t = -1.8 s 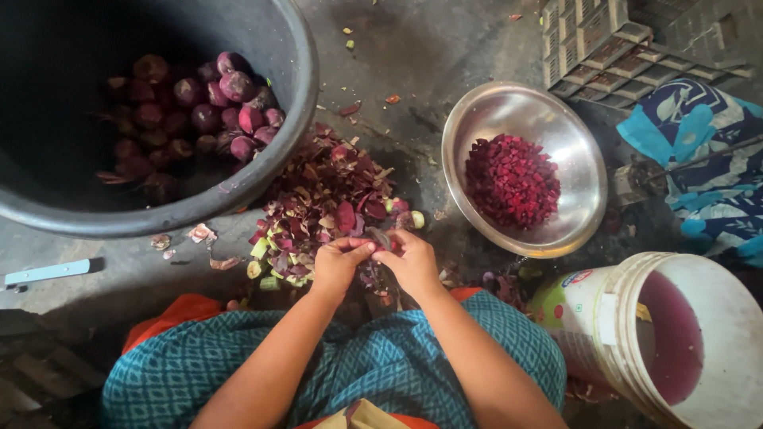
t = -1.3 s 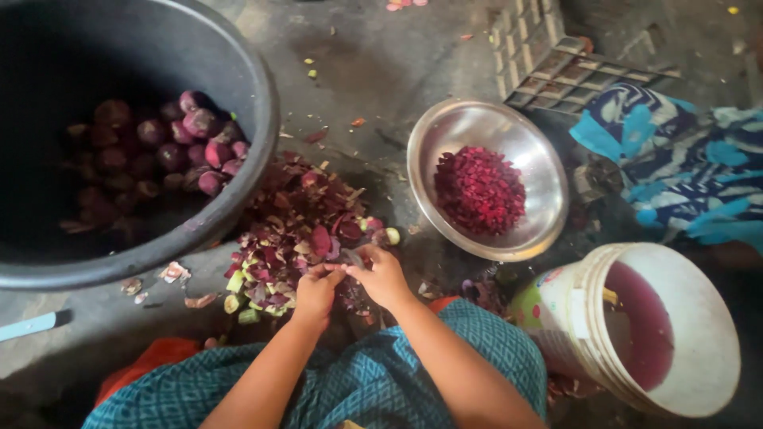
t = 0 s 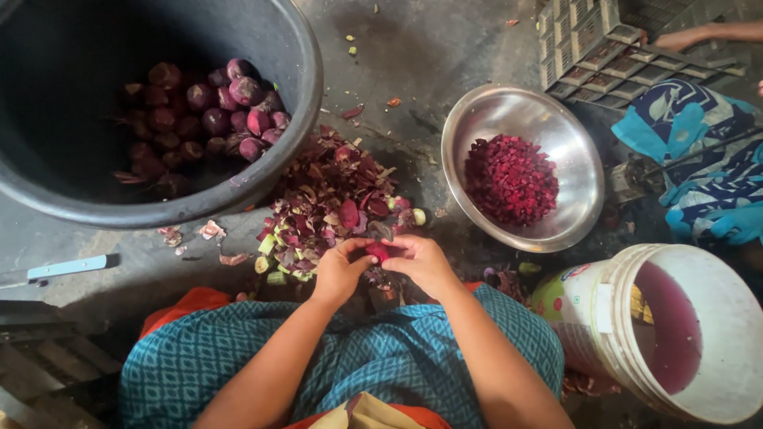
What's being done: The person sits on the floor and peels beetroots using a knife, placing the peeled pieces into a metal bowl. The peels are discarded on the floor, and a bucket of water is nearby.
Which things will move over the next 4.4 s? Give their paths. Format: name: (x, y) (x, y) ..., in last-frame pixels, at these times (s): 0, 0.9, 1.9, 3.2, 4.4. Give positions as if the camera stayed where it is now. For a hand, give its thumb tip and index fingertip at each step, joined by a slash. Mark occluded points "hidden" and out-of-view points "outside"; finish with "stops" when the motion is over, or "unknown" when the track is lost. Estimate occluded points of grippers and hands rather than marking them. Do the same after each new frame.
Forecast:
right hand: (389, 263)/(383, 243) (382, 251)/(377, 241) (383, 259)/(380, 237) (377, 250)/(374, 248) (383, 258)/(389, 243)

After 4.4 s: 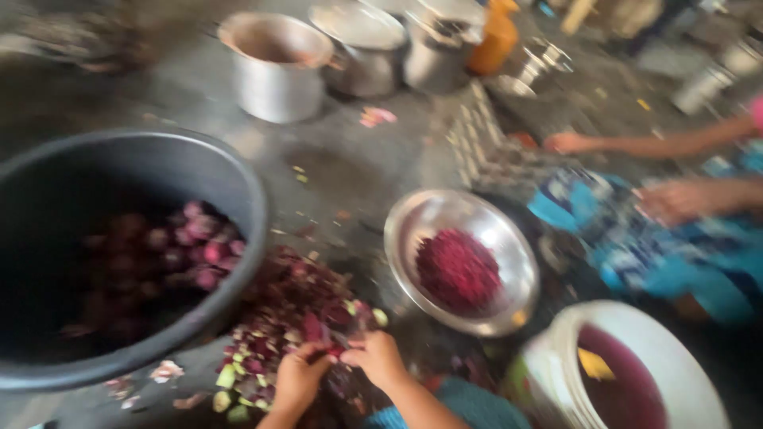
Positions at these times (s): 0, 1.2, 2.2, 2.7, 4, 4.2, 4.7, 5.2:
left hand: (332, 360)/(330, 348) (324, 346)/(322, 338) (329, 353)/(328, 346) (326, 357)/(322, 350) (334, 353)/(330, 348) (331, 350)/(327, 346) (333, 378)/(343, 356) (329, 355)/(331, 342)
right hand: (345, 359)/(350, 342) (334, 350)/(337, 341) (339, 357)/(345, 342) (332, 356)/(339, 343) (342, 354)/(352, 345) (340, 351)/(345, 339) (345, 362)/(343, 352) (428, 296)/(429, 287)

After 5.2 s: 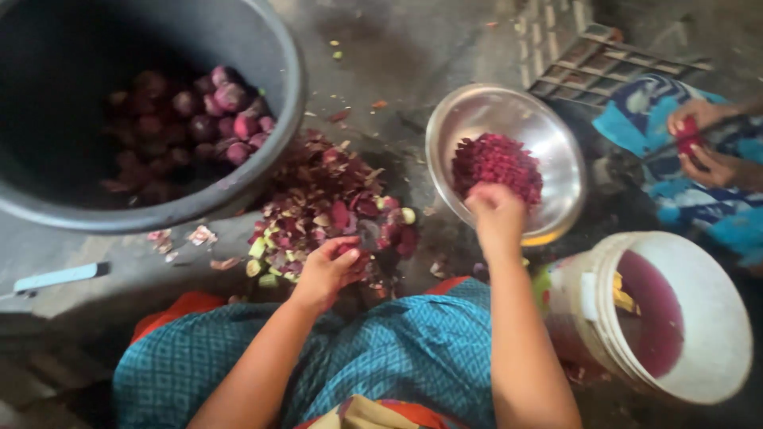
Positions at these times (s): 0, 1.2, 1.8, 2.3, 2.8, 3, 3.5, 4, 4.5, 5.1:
peeled beetroot slice: (347, 251) (356, 245) (359, 247) (366, 249) (370, 248) (367, 249) (356, 255) (505, 195) hidden hidden
left hand: (353, 255)/(357, 242) (354, 248)/(352, 240) (354, 248)/(349, 244) (360, 251)/(356, 244) (363, 252)/(362, 244) (364, 251)/(363, 246) (354, 260)/(350, 254) (300, 252)/(302, 240) (242, 252)/(243, 245) (240, 256)/(245, 248)
right hand: (461, 206)/(463, 198) (365, 247)/(367, 231) (366, 253)/(365, 237) (367, 259)/(373, 244) (370, 256)/(372, 243) (371, 255)/(373, 244) (362, 260)/(368, 252) (525, 203)/(538, 182) (577, 328)/(575, 312) (562, 354)/(554, 342)

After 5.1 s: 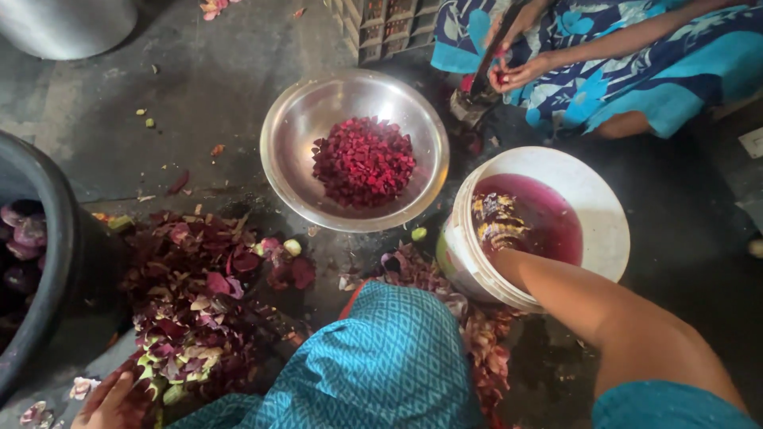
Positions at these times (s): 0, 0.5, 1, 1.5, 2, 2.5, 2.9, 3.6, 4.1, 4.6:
round peeled beetroot: hidden hidden hidden (533, 216) (533, 220) (211, 260) (184, 328) (226, 325) (227, 334) (235, 323)
left hand: (127, 375)/(133, 362) (143, 377)/(145, 368) (150, 365)/(151, 355) (157, 355)/(156, 345) (159, 340)/(156, 330) (192, 339)/(170, 333) (191, 315)/(201, 301) (228, 352)/(202, 320) (230, 351)/(206, 321) (237, 336)/(215, 309)
right hand: (490, 295)/(483, 285) (477, 290)/(470, 283) (484, 248)/(470, 229) (531, 238)/(520, 204) (519, 233)/(524, 200) (232, 282)/(224, 246) (187, 341)/(182, 315) (249, 314)/(244, 305) (252, 318)/(240, 311) (255, 307)/(246, 304)

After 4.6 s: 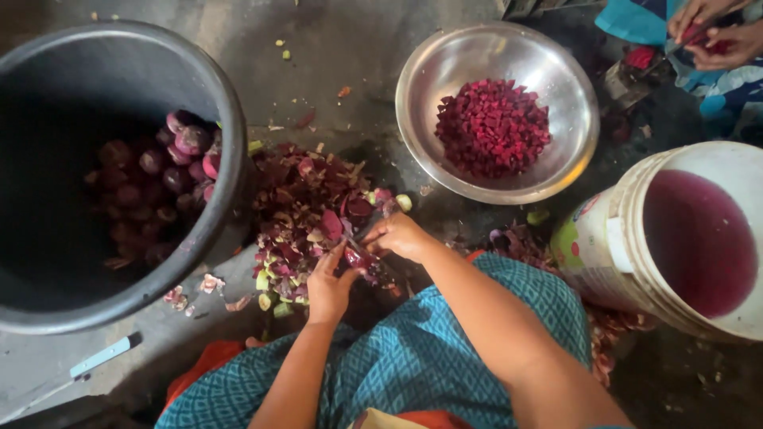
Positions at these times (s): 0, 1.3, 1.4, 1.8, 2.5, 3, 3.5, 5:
round peeled beetroot: (356, 255) (311, 252) (316, 250) (352, 260) (355, 257) (365, 271) (341, 270) (353, 253)
left hand: (360, 268)/(344, 238) (322, 254)/(314, 236) (332, 256)/(324, 241) (356, 279)/(338, 244) (364, 275)/(342, 240) (349, 262)/(357, 251) (357, 292)/(351, 271) (361, 272)/(346, 235)
right hand: (374, 244)/(365, 240) (371, 237)/(368, 221) (365, 256)/(361, 245) (375, 259)/(361, 245) (373, 250)/(367, 243) (363, 250)/(362, 249) (381, 230)/(384, 211) (371, 276)/(358, 239)

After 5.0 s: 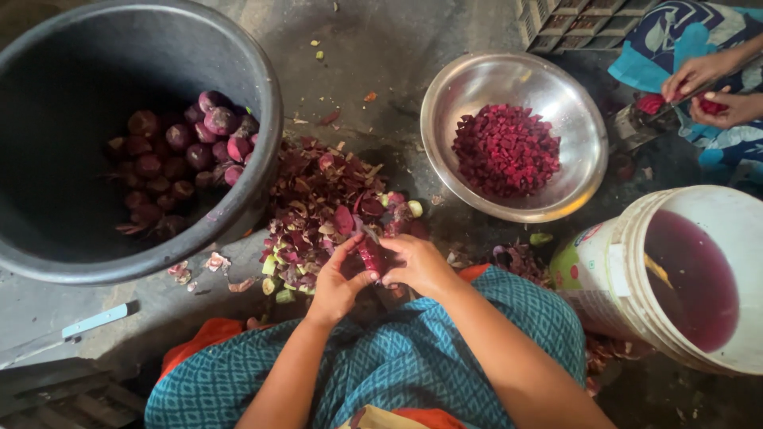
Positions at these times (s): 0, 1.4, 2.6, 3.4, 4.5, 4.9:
round peeled beetroot: (370, 255) (368, 253) (356, 259) (370, 248) (388, 255) (375, 244)
left hand: (376, 275)/(363, 237) (379, 266)/(361, 234) (340, 259)/(356, 234) (366, 261)/(357, 242) (397, 293)/(379, 276) (373, 260)/(363, 243)
right hand: (386, 280)/(377, 242) (380, 268)/(372, 243) (394, 252)/(390, 232) (383, 257)/(380, 233) (397, 250)/(387, 238) (384, 254)/(378, 236)

